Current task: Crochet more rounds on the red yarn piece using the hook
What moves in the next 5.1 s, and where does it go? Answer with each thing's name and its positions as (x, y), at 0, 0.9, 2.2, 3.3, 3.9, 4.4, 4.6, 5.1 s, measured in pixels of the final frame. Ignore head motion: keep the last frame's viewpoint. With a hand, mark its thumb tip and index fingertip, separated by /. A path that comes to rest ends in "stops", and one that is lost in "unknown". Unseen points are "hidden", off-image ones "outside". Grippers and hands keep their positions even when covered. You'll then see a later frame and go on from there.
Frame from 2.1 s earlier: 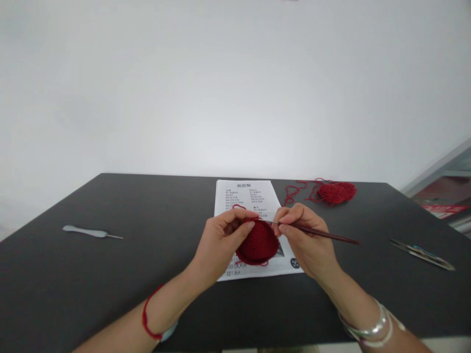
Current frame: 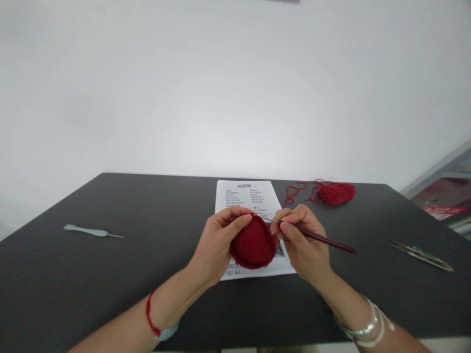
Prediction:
dark red crochet hook: (310, 235) (313, 238) (305, 245) (300, 247) (296, 248) (294, 248) (294, 249) (291, 254)
left hand: (257, 216)/(252, 216) (256, 215)/(251, 215) (255, 213)/(251, 222) (244, 210)/(243, 223) (242, 209)/(241, 223) stops
right hand: (282, 224)/(289, 228) (279, 228)/(288, 231) (277, 233)/(283, 232) (271, 235)/(278, 236) (268, 235)/(275, 237) (266, 235)/(273, 238) (266, 235)/(272, 239) (264, 238)/(269, 242)

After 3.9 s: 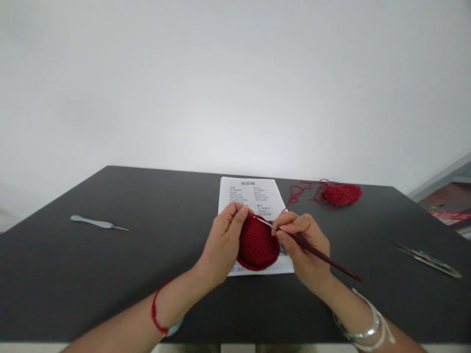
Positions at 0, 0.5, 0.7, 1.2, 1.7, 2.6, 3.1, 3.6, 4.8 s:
red crocheted piece: (258, 244) (259, 244) (259, 244) (259, 244) (260, 248) (276, 252) (271, 258) (286, 243) (311, 262)
dark red crochet hook: (308, 248) (306, 249) (306, 250) (303, 255) (305, 257) (293, 224) (290, 229) (304, 217) (323, 223)
left hand: (251, 207)/(250, 220) (250, 207)/(251, 221) (250, 207)/(251, 221) (249, 206)/(252, 221) (247, 207)/(253, 220) (255, 208)/(252, 224) (254, 208)/(250, 224) (254, 207)/(254, 191) (264, 185)/(280, 186)
right hand: (278, 234)/(285, 237) (276, 234)/(284, 237) (276, 234)/(283, 238) (273, 236)/(279, 241) (271, 238)/(279, 240) (281, 224)/(285, 224) (277, 236)/(283, 228) (291, 219)/(296, 216) (309, 231)/(310, 224)

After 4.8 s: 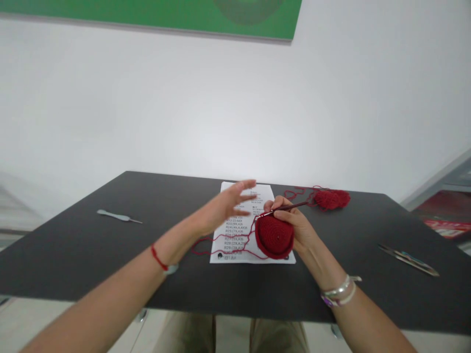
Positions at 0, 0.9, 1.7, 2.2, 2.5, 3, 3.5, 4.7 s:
red crocheted piece: (274, 235) (265, 231) (250, 232) (248, 235) (243, 234) (236, 228) (230, 234) (238, 228)
dark red crochet hook: (284, 209) (280, 208) (276, 235) (278, 231) (266, 243) (283, 221) (284, 222) (278, 213)
left hand: (242, 181)/(256, 183) (241, 207)/(256, 200) (256, 218)/(251, 196) (253, 219)/(241, 191) (251, 218)/(249, 199) (242, 215)/(246, 195) (239, 221)/(250, 202) (247, 216)/(247, 199)
right hand: (274, 214)/(277, 211) (270, 213)/(275, 210) (256, 221)/(252, 220) (254, 219)/(256, 223) (252, 226)/(247, 227) (260, 216)/(264, 217) (261, 221)/(267, 221) (261, 209)/(265, 214)

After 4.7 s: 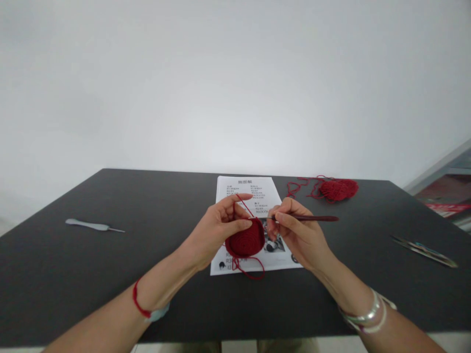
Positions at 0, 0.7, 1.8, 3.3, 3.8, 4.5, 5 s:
red crocheted piece: (245, 239) (246, 234) (245, 231) (238, 248) (231, 263) (245, 239) (249, 237)
dark red crochet hook: (300, 218) (307, 243) (303, 246) (306, 226) (292, 225) (305, 226) (294, 267)
left hand: (256, 223)/(253, 199) (255, 220)/(248, 196) (255, 218)/(250, 192) (249, 229)/(256, 204) (248, 245)/(262, 222) (256, 228)/(254, 200) (260, 226)/(254, 202)
right hand: (276, 213)/(281, 219) (271, 228)/(277, 235) (270, 230)/(273, 234) (273, 227)/(282, 226) (277, 233)/(284, 231) (273, 224)/(283, 228) (266, 238)/(268, 251)

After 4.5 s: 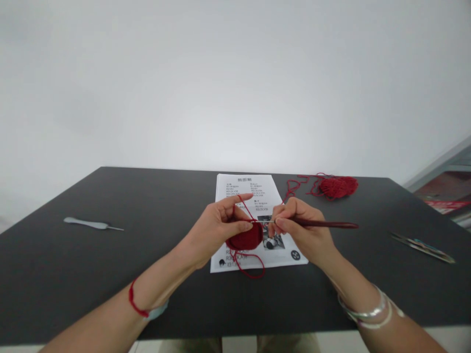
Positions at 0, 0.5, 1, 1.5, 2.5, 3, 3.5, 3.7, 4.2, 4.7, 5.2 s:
red crocheted piece: (245, 236) (249, 234) (249, 230) (244, 228) (244, 236) (248, 241) (234, 252) (229, 260) (243, 238) (244, 235) (245, 230)
dark red crochet hook: (307, 224) (295, 265) (295, 252) (303, 238) (296, 222) (302, 237) (303, 225) (303, 227) (293, 217) (305, 220) (306, 251)
left hand: (256, 226)/(254, 197) (261, 223)/(254, 199) (261, 216)/(252, 192) (254, 217)/(251, 194) (259, 221)/(246, 186) (258, 222)/(256, 195) (248, 235)/(258, 209) (243, 244)/(259, 218) (259, 225)/(253, 192) (258, 225)/(249, 193) (256, 221)/(247, 191)
right hand: (274, 222)/(284, 225) (267, 236)/(269, 249) (265, 227)/(266, 232) (269, 227)/(274, 233) (268, 218)/(276, 223) (267, 225)/(273, 227) (275, 234)/(283, 228) (276, 240)/(283, 233) (269, 213)/(275, 218) (273, 217)/(282, 223) (268, 227)/(274, 237)

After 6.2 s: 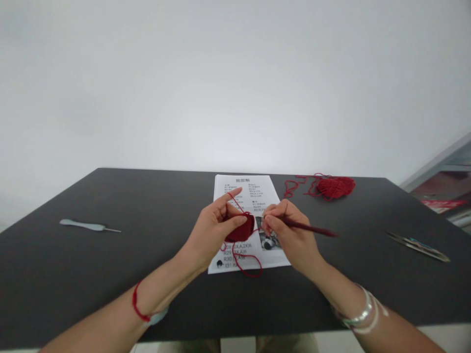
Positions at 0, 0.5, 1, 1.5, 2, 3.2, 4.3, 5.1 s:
red crocheted piece: (240, 228) (243, 232) (245, 241) (232, 241) (223, 263) (240, 235) (241, 229) (242, 236)
dark red crochet hook: (299, 226) (294, 215) (277, 267) (299, 224) (295, 229) (302, 236) (293, 221) (292, 223)
left hand: (249, 216)/(242, 188) (251, 222)/(248, 198) (261, 226)/(257, 200) (244, 228)/(249, 201) (237, 247)/(254, 224) (254, 225)/(251, 203) (253, 216)/(246, 192) (256, 223)/(249, 197)
right hand: (265, 218)/(272, 223) (269, 215)/(277, 220) (257, 239)/(253, 244) (266, 225)/(274, 223) (269, 241)/(278, 235) (268, 225)/(274, 231) (268, 214)/(275, 222) (264, 217)/(271, 223)

